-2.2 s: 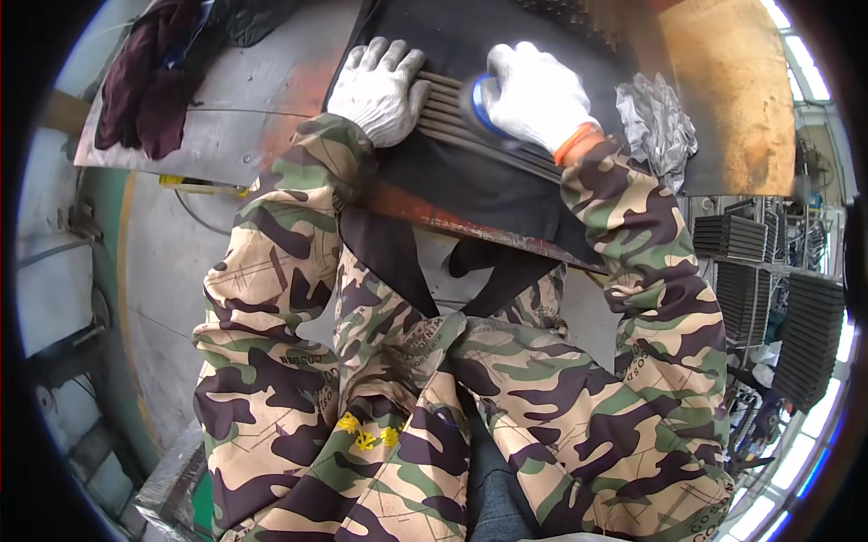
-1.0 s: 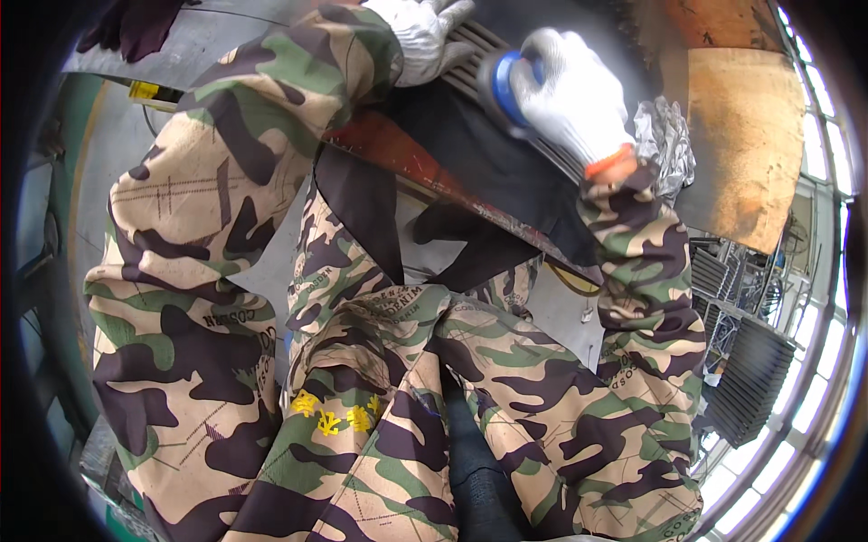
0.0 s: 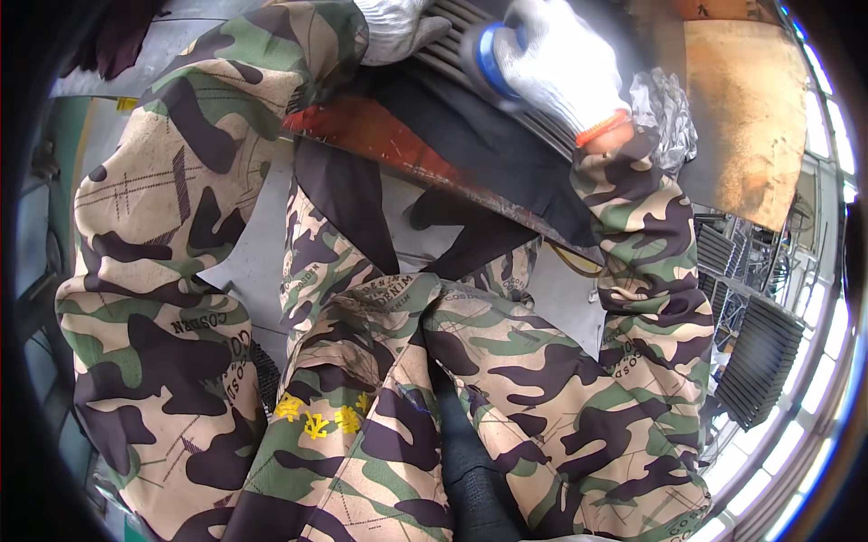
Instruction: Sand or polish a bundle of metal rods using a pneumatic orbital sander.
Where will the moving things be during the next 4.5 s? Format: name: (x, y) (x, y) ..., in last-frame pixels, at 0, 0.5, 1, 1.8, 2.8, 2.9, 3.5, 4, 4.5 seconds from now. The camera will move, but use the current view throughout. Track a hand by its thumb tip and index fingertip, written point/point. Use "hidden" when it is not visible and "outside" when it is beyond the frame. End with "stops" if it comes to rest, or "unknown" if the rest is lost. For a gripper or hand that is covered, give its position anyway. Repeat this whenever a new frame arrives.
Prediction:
blue pneumatic orbital sander: (496, 60) (498, 48) (490, 52) (556, 103) (526, 69) (544, 63) (532, 38) (519, 52) (531, 44)
bundle of grey metal rods: (468, 61) (480, 68) (470, 70) (489, 70) (464, 69) (481, 70) (488, 64) (495, 74) (512, 79)
left hand: (440, 20)/outside (444, 11)/outside (426, 30)/outside outside outside outside outside outside outside
right hand: (508, 22)/(527, 16) (500, 14)/(519, 5) (506, 12)/(521, 5) (575, 79)/(586, 77) (552, 48)/(562, 44) (554, 39)/(564, 36) (547, 15)/(560, 10) (531, 16)/(542, 4) (532, 21)/(545, 9)

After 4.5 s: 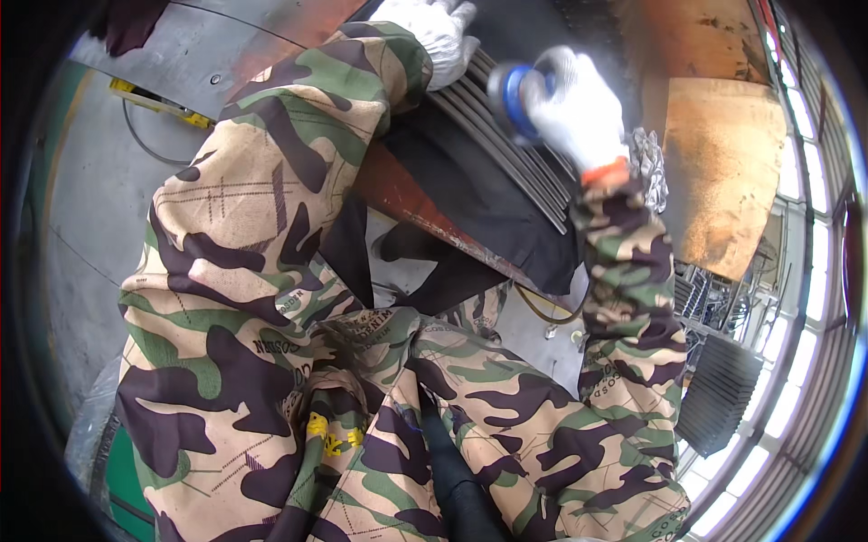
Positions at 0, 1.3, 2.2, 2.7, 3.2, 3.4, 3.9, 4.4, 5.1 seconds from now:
blue pneumatic orbital sander: (522, 99) (497, 115) (501, 94) (492, 105) (505, 90) (488, 95) (489, 90) (507, 89) (520, 103)
bundle of grey metal rods: (499, 129) (487, 132) (492, 131) (507, 150) (507, 136) (516, 155) (502, 143) (518, 144) (471, 121)
left hand: (468, 35)/(464, 1) (470, 35)/(462, 4) (462, 39)/(461, 13) (475, 25)/(468, 2) (474, 25)/(465, 2) (475, 28)/(473, 3) (467, 25)/(466, 4) (491, 29)/(492, 3) (444, 29)/(459, 5)
right hand: (527, 78)/(540, 68) (508, 86)/(519, 75) (506, 68)/(518, 59) (504, 71)/(515, 56) (513, 62)/(527, 54) (503, 62)/(518, 55) (503, 62)/(519, 54) (518, 61)/(530, 56) (532, 88)/(539, 86)

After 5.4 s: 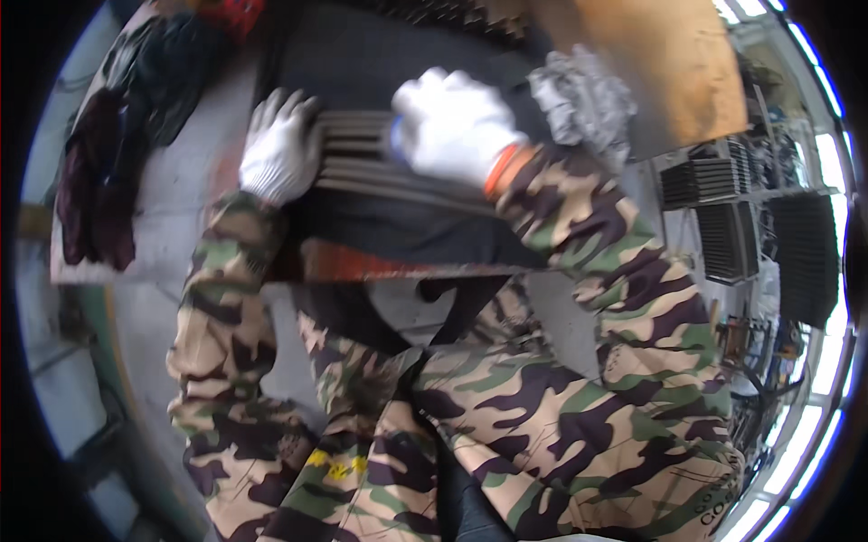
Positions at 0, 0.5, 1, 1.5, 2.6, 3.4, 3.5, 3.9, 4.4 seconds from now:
blue pneumatic orbital sander: (407, 138) (390, 152) (423, 133) hidden hidden (597, 166) (595, 173) (594, 180) (609, 173)
bundle of grey metal rods: (387, 160) (383, 176) (400, 174) (341, 169) (362, 174) (394, 163) (386, 164) (387, 172) (379, 174)
left hand: (310, 126)/(306, 102) (316, 129)/(308, 101) (311, 132)/(310, 100) (275, 145)/(275, 116) (296, 148)/(294, 119) (301, 137)/(293, 113) (297, 142)/(287, 117) (297, 154)/(282, 126) (313, 214)/(292, 136)
right hand: (402, 123)/(413, 109) (393, 124)/(393, 102) (409, 109)/(417, 99) (344, 140)/(351, 125) (369, 119)/(367, 102) (590, 150)/(595, 139) (587, 161)/(595, 152) (569, 153)/(581, 137) (420, 219)/(428, 144)

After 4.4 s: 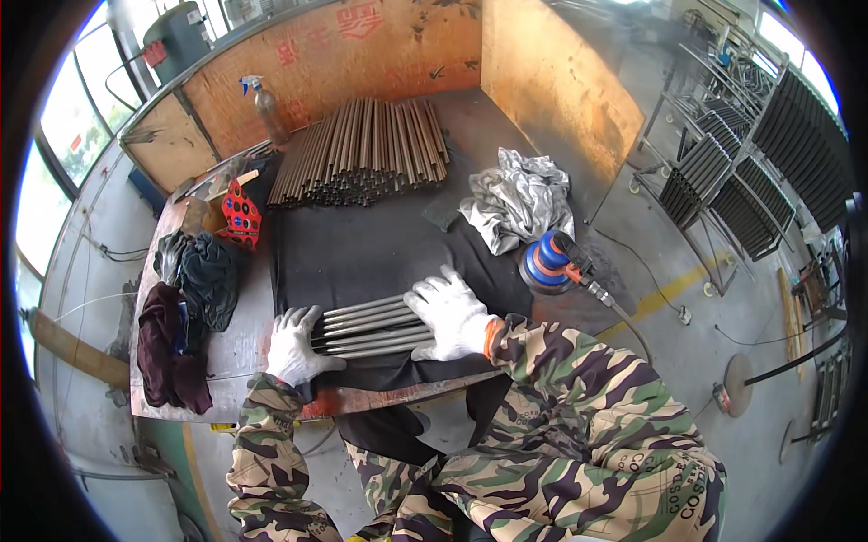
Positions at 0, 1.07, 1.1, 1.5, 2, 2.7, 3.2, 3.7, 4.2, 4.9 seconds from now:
bundle of grey metal rods: (380, 327) (362, 343) (369, 340) (376, 356) (342, 273) (471, 184) (527, 194) (447, 282) (390, 309) (382, 309)
left hand: (340, 365)/(311, 310) (338, 359)/(320, 341) (339, 361)/(323, 343) (336, 379)/(326, 363) (299, 337)/(265, 304) (341, 386)/(316, 348) (337, 406)/(306, 369) (361, 376)/(348, 342) (306, 350)/(309, 332) (345, 337)/(313, 300)
right hand: (419, 353)/(409, 294) (415, 341)/(414, 323) (420, 339)/(417, 325) (415, 345)/(406, 330) (430, 330)/(425, 301) (452, 275)/(453, 261) (475, 288)/(479, 274) (359, 359)/(360, 342) (322, 391)/(314, 389) (435, 294)/(432, 252)

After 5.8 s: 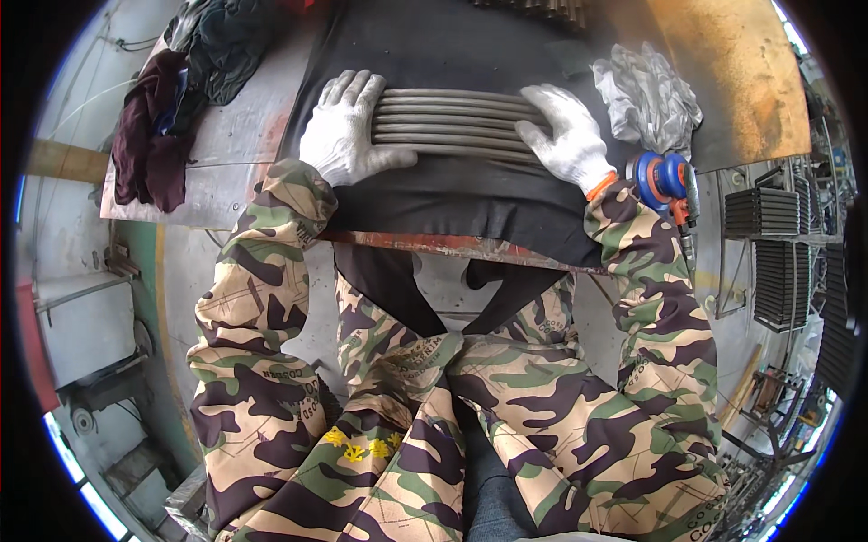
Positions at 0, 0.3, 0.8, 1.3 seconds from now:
bundle of grey metal rods: (450, 125) (472, 114) (465, 121) (458, 114)
left hand: (407, 146)/(373, 75) (399, 138)/(371, 66) (378, 145)/(366, 73) (388, 146)/(366, 73)
right hand: (522, 126)/(529, 91) (579, 85)/(563, 66) (538, 93)/(535, 91) (524, 103)/(530, 102)

